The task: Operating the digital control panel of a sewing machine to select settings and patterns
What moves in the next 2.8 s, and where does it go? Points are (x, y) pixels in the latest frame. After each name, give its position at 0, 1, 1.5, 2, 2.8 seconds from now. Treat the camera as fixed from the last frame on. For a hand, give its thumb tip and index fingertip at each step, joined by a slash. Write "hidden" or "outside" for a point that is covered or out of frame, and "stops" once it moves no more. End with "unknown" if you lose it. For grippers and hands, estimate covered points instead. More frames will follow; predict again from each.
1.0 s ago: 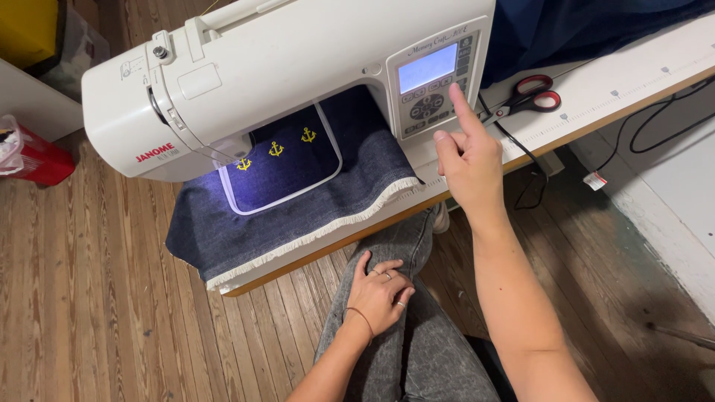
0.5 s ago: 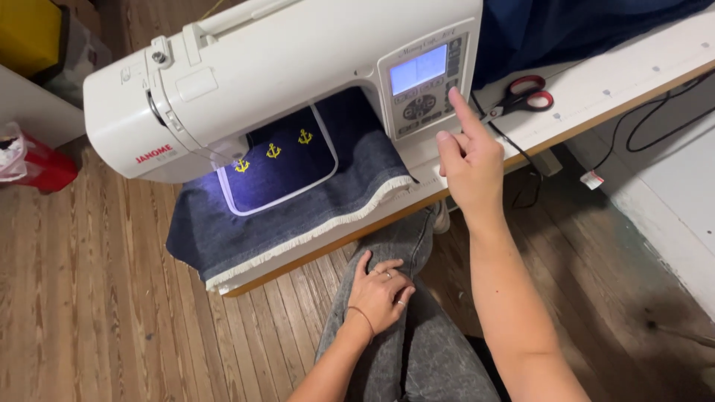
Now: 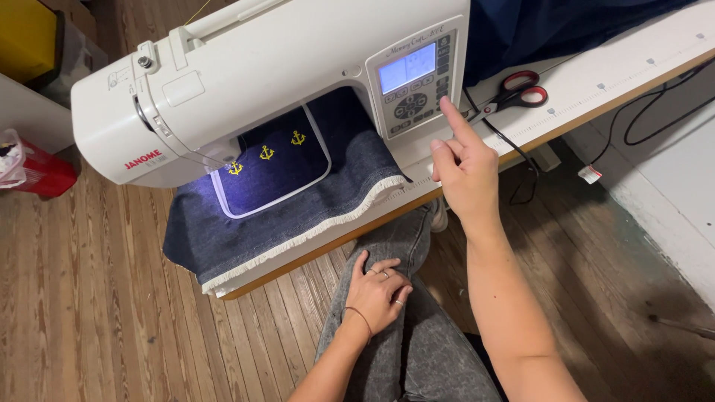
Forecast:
right hand: (438, 144)/(443, 100) (422, 124)/(430, 77) (429, 139)/(426, 101) (427, 144)/(426, 103) (420, 124)/(425, 83)

